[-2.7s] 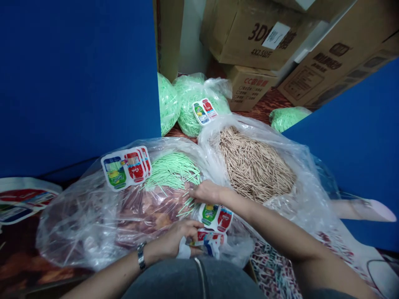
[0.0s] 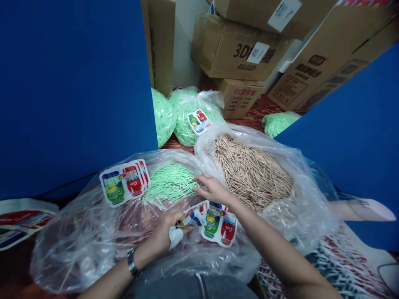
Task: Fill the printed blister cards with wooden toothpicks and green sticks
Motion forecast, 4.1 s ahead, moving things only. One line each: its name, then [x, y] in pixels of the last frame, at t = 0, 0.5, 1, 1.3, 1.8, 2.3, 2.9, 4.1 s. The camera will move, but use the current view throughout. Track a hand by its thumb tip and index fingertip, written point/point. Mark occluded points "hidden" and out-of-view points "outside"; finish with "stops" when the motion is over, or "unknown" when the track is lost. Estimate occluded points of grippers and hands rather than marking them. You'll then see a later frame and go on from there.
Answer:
printed soda-can blister card: [195, 216] [200, 231] [200, 235] [197, 233] [187, 210] [184, 194] [178, 193] [175, 197]
bunch of green sticks: hidden hidden hidden [192, 184] [195, 171] [215, 162] [189, 178] hidden
left hand: [193, 227]/[185, 233] [193, 248]/[189, 241] [193, 250]/[190, 244] [197, 246]/[190, 246] [186, 221]/[175, 225] [184, 205]/[177, 212] [179, 199]/[180, 202] [177, 199]/[175, 194]
right hand: [195, 191]/[194, 184] [189, 192]/[190, 188] [192, 184]/[190, 184] [189, 181]/[189, 182] [192, 169]/[190, 172] [208, 166]/[199, 172] [188, 183]/[182, 172] [188, 189]/[188, 188]

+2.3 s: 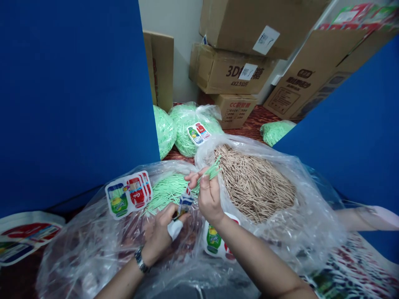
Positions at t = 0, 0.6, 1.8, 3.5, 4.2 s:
printed soda-can blister card: [185, 203] [179, 202] [177, 207] [137, 205] hidden
printed soda-can blister card: [217, 240] [217, 240] [217, 240] [217, 240] [233, 229]
bunch of green sticks: [211, 171] [189, 187] hidden hidden hidden
left hand: [186, 214]/[178, 222] [180, 208]/[181, 212] [178, 209]/[177, 203] [141, 206]/[137, 201] unknown
right hand: [205, 175]/[197, 181] [188, 192]/[182, 182] [188, 199]/[188, 197] [221, 210]/[218, 198] [234, 216]/[235, 214]

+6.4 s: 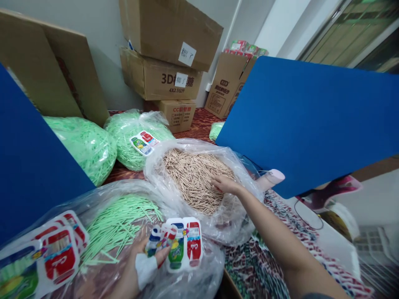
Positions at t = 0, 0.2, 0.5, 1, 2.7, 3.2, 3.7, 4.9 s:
printed soda-can blister card: hidden [163, 238] [164, 235] [174, 220] [167, 230] [162, 234] [159, 243] [143, 274]
bunch of wooden toothpicks: hidden [215, 192] [210, 195] [209, 181] hidden hidden hidden hidden
right hand: [211, 182]/[213, 186] [208, 182]/[211, 189] [206, 187]/[207, 192] [206, 180]/[202, 181] [201, 194]/[194, 190] [198, 197]/[201, 180] [156, 255]/[153, 226] [123, 238]/[121, 229]

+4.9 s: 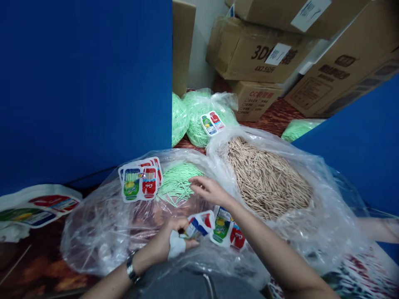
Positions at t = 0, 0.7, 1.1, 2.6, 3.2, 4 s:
printed soda-can blister card: [199, 224] [203, 228] [202, 226] [193, 187] [196, 191] [192, 188]
bunch of green sticks: hidden hidden hidden [229, 159] [223, 168] hidden
left hand: [198, 243]/[186, 241] [200, 246]/[193, 248] [201, 241]/[198, 244] [188, 202]/[182, 211] [191, 201]/[190, 208] [191, 194]/[189, 200]
right hand: [191, 191]/[188, 184] [185, 188]/[184, 188] [195, 186]/[195, 185] [224, 165]/[215, 166] [213, 176]/[202, 178] [199, 187]/[192, 168]

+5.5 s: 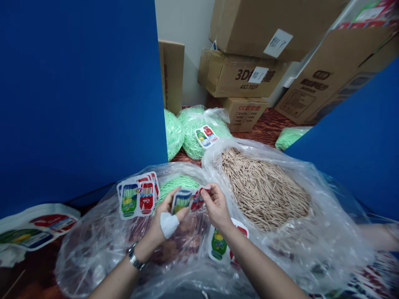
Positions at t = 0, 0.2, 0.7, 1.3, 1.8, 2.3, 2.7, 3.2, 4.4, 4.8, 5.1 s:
printed soda-can blister card: [189, 200] [187, 201] [159, 217] [136, 196] stops
printed soda-can blister card: [226, 243] [226, 243] [226, 243] [237, 236] [256, 233] [241, 214] [226, 210] hidden [218, 203] [255, 176] [261, 199]
bunch of wooden toothpicks: hidden hidden hidden hidden hidden hidden hidden hidden [255, 192] [246, 201] [237, 212]
left hand: [187, 207]/[184, 197] [185, 209]/[182, 204] [155, 214]/[152, 204] [140, 196]/[128, 180] [227, 247]/[217, 206] [223, 230]/[219, 233] [223, 227]/[219, 228] unknown
right hand: [202, 192]/[203, 192] [200, 193]/[201, 193] [220, 221]/[218, 209] [240, 220]/[241, 222] [242, 218]/[241, 224] [232, 218]/[229, 220] [242, 209]/[240, 204] [238, 191]/[232, 190] [249, 185]/[252, 193] [247, 201]/[243, 207] [238, 207]/[234, 211]

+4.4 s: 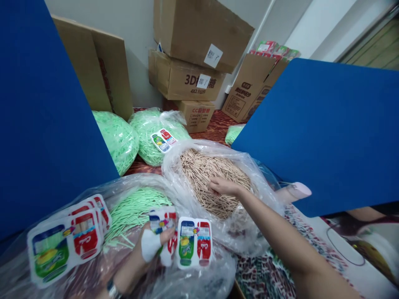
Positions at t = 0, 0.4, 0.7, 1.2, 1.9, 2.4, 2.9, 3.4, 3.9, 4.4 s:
printed soda-can blister card: [163, 228] [189, 186] [189, 211] [183, 214] [175, 218] [170, 235] [173, 236] [175, 228] [168, 224] [161, 250]
bunch of wooden toothpicks: [212, 189] [205, 202] [199, 215] [201, 221] hidden hidden hidden hidden hidden hidden
bunch of wooden toothpicks: hidden hidden hidden hidden hidden hidden [210, 188] [205, 194] hidden hidden
left hand: [176, 229]/[179, 218] [196, 188]/[199, 178] [196, 211]/[198, 199] unknown
right hand: [206, 185]/[210, 191] [205, 201]/[203, 207] [198, 211]/[196, 214] [194, 206]/[189, 208] [200, 199]/[197, 202] [205, 195]/[202, 196] [207, 186]/[205, 186] [206, 189]/[199, 189] [186, 211]/[182, 192] [159, 245]/[161, 224]

